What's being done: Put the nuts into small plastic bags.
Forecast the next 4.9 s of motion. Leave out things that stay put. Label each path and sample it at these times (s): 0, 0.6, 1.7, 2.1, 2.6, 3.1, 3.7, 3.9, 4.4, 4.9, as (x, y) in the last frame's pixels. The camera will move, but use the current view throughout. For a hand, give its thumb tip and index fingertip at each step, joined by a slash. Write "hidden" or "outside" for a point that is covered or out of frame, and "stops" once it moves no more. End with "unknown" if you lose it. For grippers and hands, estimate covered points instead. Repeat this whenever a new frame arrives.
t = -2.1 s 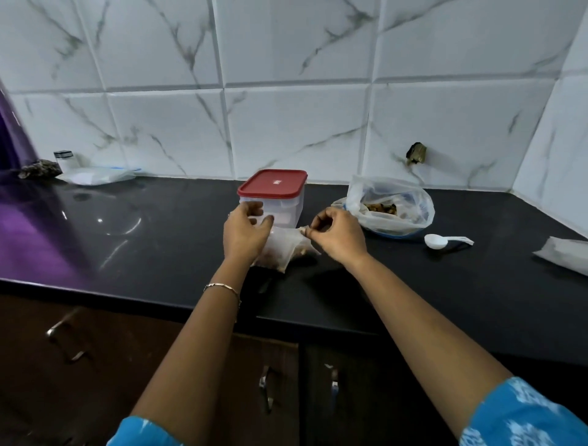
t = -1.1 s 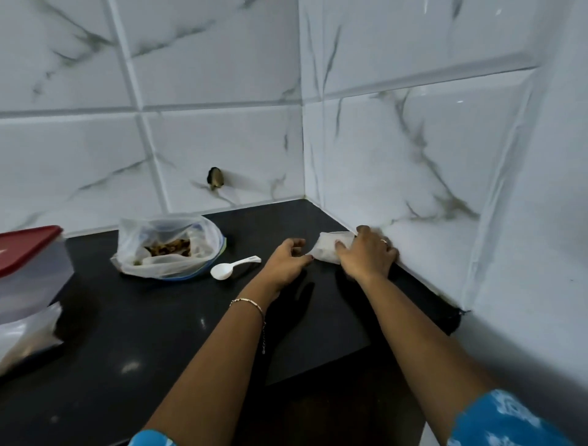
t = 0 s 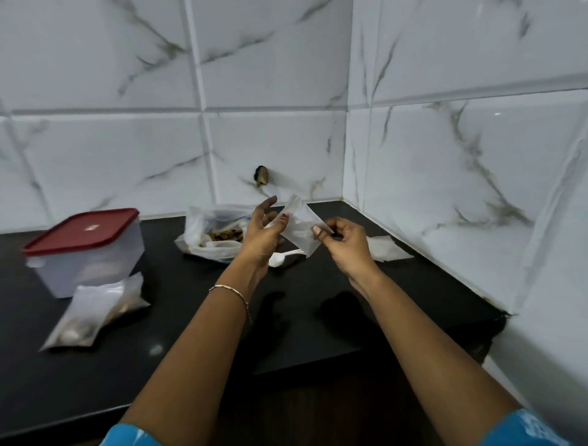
small clear plastic bag: (302, 225) (223, 235) (215, 228) (224, 226) (220, 227) (225, 224) (214, 227) (219, 226) (218, 232) (213, 234)
left hand: (288, 215)/(279, 202) (208, 225)/(202, 222) (208, 227)/(210, 225) (212, 228)/(211, 226) (205, 228)/(202, 223) (202, 222)/(200, 216) (224, 236)/(205, 206) (224, 238)/(202, 207) (216, 245)/(204, 219) (227, 241)/(213, 223)
right hand: (313, 229)/(315, 232) (223, 217)/(224, 213) (208, 223)/(215, 229) (218, 223)/(217, 229) (224, 222)/(221, 228) (232, 217)/(234, 217) (214, 226)/(216, 219) (208, 231)/(221, 222) (224, 228)/(218, 223) (215, 229)/(219, 222)

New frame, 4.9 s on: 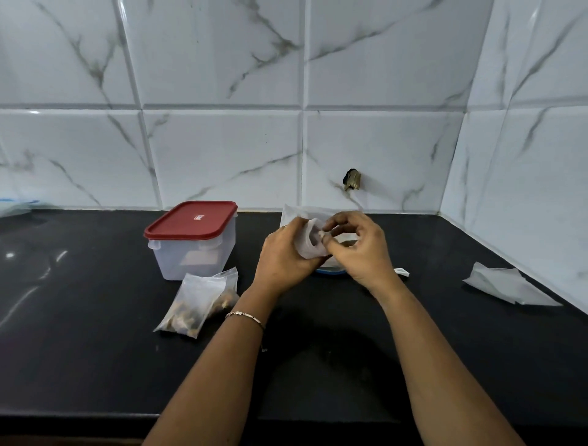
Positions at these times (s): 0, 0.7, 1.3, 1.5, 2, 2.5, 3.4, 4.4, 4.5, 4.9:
white plastic spoon: (401, 271) (382, 274) (366, 231) (326, 234) (337, 241) (342, 244) (334, 256) (331, 233) (329, 235) (314, 236)
small clear plastic bag: (311, 239) (304, 254) (290, 249) (298, 249) (300, 251) (305, 255) (308, 258) (301, 250) stops
left hand: (333, 251)/(316, 229) (325, 263)/(308, 247) (313, 248)/(294, 238) (318, 254)/(299, 244) (316, 260)/(289, 247) (319, 269)/(293, 249) (316, 272)/(299, 254) (317, 260)/(295, 245) stops
right hand: (321, 236)/(327, 229) (400, 266)/(395, 265) (383, 233)/(370, 230) (343, 232)/(327, 229) (350, 228)/(335, 236) (356, 234)/(341, 241) (346, 261)/(332, 255) (342, 244)/(333, 238) (342, 245)/(331, 240) (321, 231)/(309, 230)

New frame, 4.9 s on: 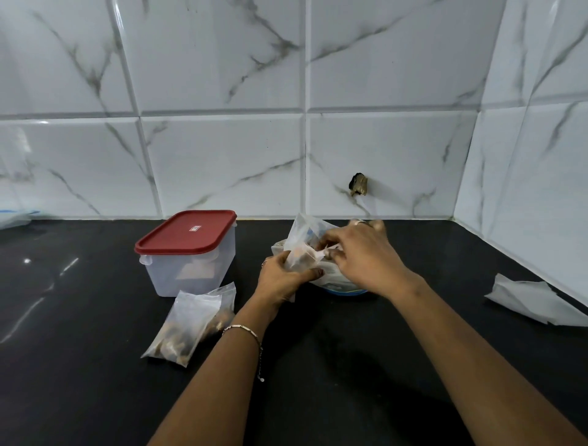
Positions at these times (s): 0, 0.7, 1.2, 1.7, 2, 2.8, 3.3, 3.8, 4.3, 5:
white plastic spoon: (317, 249) (310, 248) (334, 253) (316, 246) (324, 251) (325, 262) (330, 250) (327, 240) (320, 251) (313, 240)
small clear plastic bag: (301, 261) (298, 260) (291, 253) (291, 255) (289, 255) (289, 254) (294, 258) (302, 261) (302, 263) (295, 257)
left hand: (323, 270)/(303, 255) (321, 264)/(304, 250) (307, 260)/(299, 258) (309, 261)/(299, 261) (305, 261)/(298, 260) (304, 260)/(293, 259) (312, 271)/(294, 252) (325, 275)/(300, 251) (316, 275)/(293, 253) (321, 266)/(298, 246)
right hand: (325, 243)/(312, 241) (328, 248)/(319, 243) (346, 250)/(334, 247) (329, 246)/(315, 246) (337, 246)/(325, 247) (338, 262)/(327, 260) (349, 255)/(335, 251) (344, 243)/(332, 240) (334, 247)/(321, 247) (324, 239)/(314, 232)

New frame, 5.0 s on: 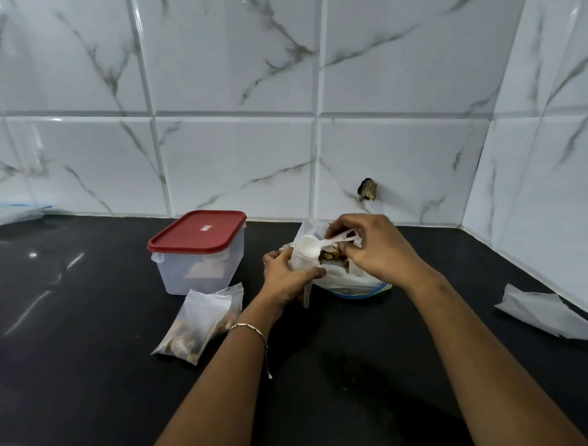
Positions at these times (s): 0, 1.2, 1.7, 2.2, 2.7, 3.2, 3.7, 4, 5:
white plastic spoon: (323, 244) (378, 307) stops
small clear plastic bag: (304, 260) (313, 269) (318, 253) (329, 257) (325, 254) (327, 257) (328, 260) (327, 258) (309, 250)
left hand: (330, 270)/(307, 249) (337, 271)/(312, 256) (348, 260)/(308, 245) (313, 238)/(316, 241) (308, 229)/(308, 227) (318, 234)/(320, 236) (324, 237)/(326, 237) (324, 238)/(327, 239) (304, 230)/(302, 237)
right hand: (335, 243)/(325, 235) (365, 262)/(360, 254) (331, 246)/(332, 247) (349, 233)/(351, 235) (349, 229)/(348, 228) (342, 230)/(343, 230) (333, 235)/(335, 235) (330, 236)/(333, 236) (345, 232)/(349, 227)

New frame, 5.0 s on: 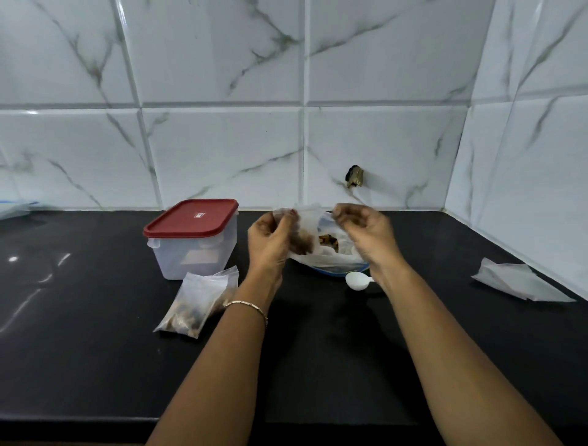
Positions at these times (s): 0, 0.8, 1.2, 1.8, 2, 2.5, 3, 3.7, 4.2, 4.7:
small clear plastic bag: (300, 232) (313, 222) (262, 252) (184, 287) (187, 293) (164, 307) stops
small clear plastic bag: (525, 282) (525, 282) (525, 282) (525, 282) (525, 282) (525, 282) (525, 282) (515, 278) (521, 284) (481, 240)
left hand: (294, 212)/(293, 219) (313, 229)/(308, 229) (251, 248)/(231, 241) (157, 283)/(154, 288) (160, 277)/(155, 284) (321, 255)/(305, 243) (465, 281)/(451, 274) (469, 280)/(453, 265) (461, 293)/(449, 282) (429, 242)/(414, 229)
right hand: (333, 212)/(336, 208) (327, 229)/(322, 223) (274, 250)/(278, 247) (188, 298)/(196, 282) (197, 297)/(207, 277) (311, 270)/(321, 262) (486, 286)/(512, 258) (525, 269)/(521, 271) (530, 286)/(531, 280) (473, 220)/(470, 220)

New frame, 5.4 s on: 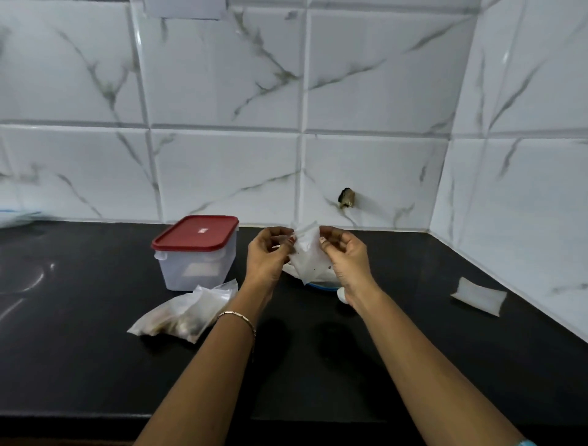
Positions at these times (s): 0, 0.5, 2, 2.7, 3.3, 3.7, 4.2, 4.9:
small clear plastic bag: (308, 253) (303, 261) (300, 257) (310, 253) (314, 265) (307, 266) (315, 256) (311, 266)
left hand: (293, 240)/(291, 233) (296, 232)/(298, 239) (296, 234)/(281, 231) (299, 244)/(299, 233) (317, 266)/(299, 222) (324, 268)/(326, 262) (315, 283)/(311, 261) (330, 292)/(317, 250)
right hand: (321, 239)/(320, 229) (313, 249)/(306, 237) (304, 243)/(306, 242) (321, 242)/(318, 232) (328, 248)/(307, 243) (310, 260)/(307, 250) (324, 254)/(320, 246) (311, 282)/(303, 258)

